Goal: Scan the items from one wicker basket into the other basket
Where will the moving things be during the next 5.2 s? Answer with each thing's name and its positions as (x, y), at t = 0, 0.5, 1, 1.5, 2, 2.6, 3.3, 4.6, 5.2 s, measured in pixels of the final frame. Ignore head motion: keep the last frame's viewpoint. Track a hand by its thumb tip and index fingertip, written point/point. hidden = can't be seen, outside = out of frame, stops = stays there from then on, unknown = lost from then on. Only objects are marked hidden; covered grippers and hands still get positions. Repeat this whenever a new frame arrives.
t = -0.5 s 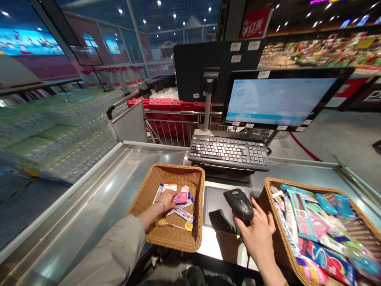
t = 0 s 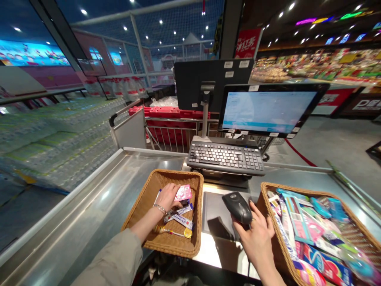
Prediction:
black handheld barcode scanner: (238, 207) (246, 210) (254, 215) (261, 220) (260, 220) (263, 219) (301, 230) outside (329, 235)
small pink box: (183, 193) (198, 183) (217, 186) (228, 189) (229, 188) (231, 187) (251, 189) (327, 225) (327, 225)
left hand: (182, 206)/(181, 186) (195, 192)/(197, 176) (213, 193)/(217, 177) (224, 196)/(229, 180) (227, 196)/(230, 179) (230, 195)/(232, 178) (251, 196)/(256, 179) (311, 219)/(335, 206) (264, 212)/(272, 191)
right hand: (235, 218)/(238, 216) (245, 222)/(246, 219) (253, 228)/(255, 226) (263, 233)/(267, 223) (264, 234)/(267, 224) (263, 232)/(266, 225) (296, 240)/(303, 232) outside (321, 245)/(322, 237)

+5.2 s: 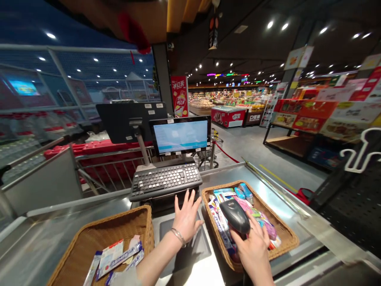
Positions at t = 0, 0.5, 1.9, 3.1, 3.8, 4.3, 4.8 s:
black handheld barcode scanner: (235, 216) (196, 223) (172, 229) (176, 226) (172, 227) (175, 228) (177, 229)
flat white packet with red-orange edge: (111, 256) (111, 256) (112, 259) (114, 249) (133, 241) (156, 227) (161, 225)
left hand: (201, 220)/(202, 198) (159, 243)/(156, 215) (124, 255)/(108, 264) (121, 251)/(103, 254) (132, 257)/(124, 231) (152, 241)/(150, 215) (159, 239)/(156, 213)
right hand: (231, 227)/(234, 220) (193, 237)/(197, 228) (166, 242)/(175, 232) (172, 240)/(180, 230) (174, 239)/(175, 231) (182, 239)/(177, 231) (184, 240)/(180, 231)

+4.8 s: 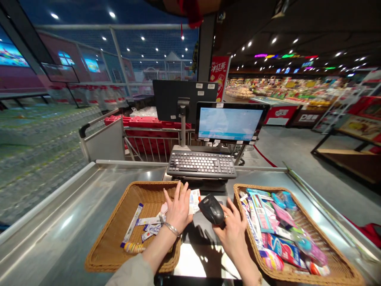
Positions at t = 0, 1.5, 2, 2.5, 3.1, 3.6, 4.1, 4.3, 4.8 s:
black handheld barcode scanner: (212, 211) (269, 208) (313, 223) (324, 226) (244, 193) (200, 193) (186, 198) stops
flat white packet with red-orange edge: (193, 201) (234, 199) (265, 213) (277, 239) stops
small pale pink paddle-shaped packet: (163, 210) (163, 210) (163, 210) (163, 210) (163, 210) (163, 210) (163, 210) (163, 210) (158, 217)
left hand: (192, 212)/(191, 190) (233, 209)/(234, 187) (261, 222)/(266, 198) (273, 222)/(276, 201) (217, 200)/(215, 188) (164, 202)/(162, 194) (159, 207)/(163, 205) (164, 210)/(169, 209) (158, 211)/(163, 208)
right hand: (219, 223)/(214, 213) (265, 216)/(267, 211) (305, 227)/(310, 228) (318, 232)/(321, 234) (242, 201)/(244, 198) (200, 201)/(202, 200) (187, 207)/(188, 204) stops

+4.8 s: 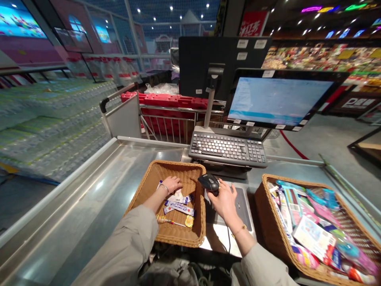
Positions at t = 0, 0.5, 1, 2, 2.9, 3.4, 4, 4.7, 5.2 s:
black handheld barcode scanner: (209, 184) (211, 183) (211, 182) (224, 184) (231, 183) (256, 180) (301, 188) (363, 206) outside
small pale pink paddle-shaped packet: (177, 194) (179, 191) (183, 182) (205, 175) (210, 174) (227, 174) (257, 178) (288, 186) (304, 197)
left hand: (177, 189)/(182, 187) (176, 193)/(176, 186) (181, 185)/(179, 178) (204, 180)/(202, 172) (211, 180)/(208, 172) (228, 179)/(225, 171) (260, 183)/(256, 174) (291, 191)/(288, 182) (311, 204)/(309, 193)
right hand: (211, 191)/(211, 189) (212, 191)/(212, 188) (213, 191)/(212, 188) (228, 196)/(227, 193) (234, 194)/(232, 191) (257, 191)/(257, 187) (300, 195)/(298, 193) (357, 210)/(347, 217) (379, 222)/(367, 229)

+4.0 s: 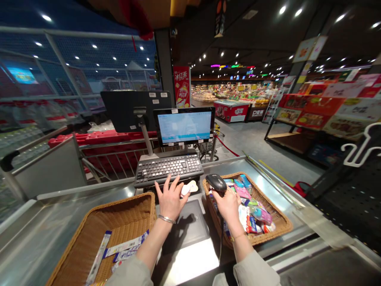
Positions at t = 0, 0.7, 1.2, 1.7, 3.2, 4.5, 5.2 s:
black handheld barcode scanner: (216, 184) (245, 182) (257, 185) (252, 183) (174, 203) (168, 205) (175, 202)
small pale pink paddle-shaped packet: (190, 188) (212, 185) (225, 189) (225, 208) stops
left hand: (188, 191)/(185, 185) (210, 188)/(208, 182) (224, 193)/(222, 185) (219, 189)/(215, 176) (127, 228)/(128, 216) (110, 243)/(110, 235) (123, 251)/(123, 244)
right hand: (214, 189)/(217, 188) (241, 185)/(244, 192) (253, 188)/(256, 196) (248, 186)/(252, 193) (172, 210)/(178, 211) (166, 213)/(173, 214) (173, 209)/(178, 211)

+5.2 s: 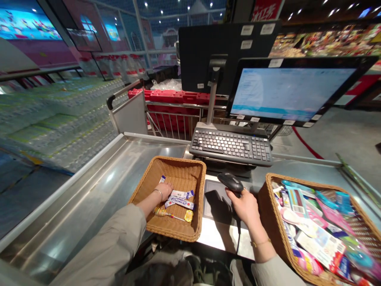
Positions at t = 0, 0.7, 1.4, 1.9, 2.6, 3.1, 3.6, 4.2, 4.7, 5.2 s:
black handheld barcode scanner: (230, 183) (231, 181) (233, 183) (243, 187) (252, 191) (251, 191) (254, 191) (299, 197) (346, 213) outside
white stick pack with blue ends: (182, 194) (181, 186) (187, 181) (218, 186) (253, 190) (258, 192) (266, 195) (325, 207) outside outside
left hand: (172, 195)/(172, 190) (171, 186)/(171, 186) (174, 179)/(177, 176) (191, 178)/(193, 175) (211, 176)/(212, 174) (213, 175)/(214, 174) (215, 176)/(217, 174) (233, 176)/(236, 175) (259, 178)/(262, 180) (281, 183)/(287, 185)
right hand: (229, 189)/(231, 193) (230, 188)/(232, 191) (233, 192)/(233, 193) (245, 198)/(243, 194) (255, 202)/(254, 195) (254, 203)/(252, 195) (259, 203)/(257, 197) (296, 206)/(290, 209) (340, 218)/(332, 222) outside

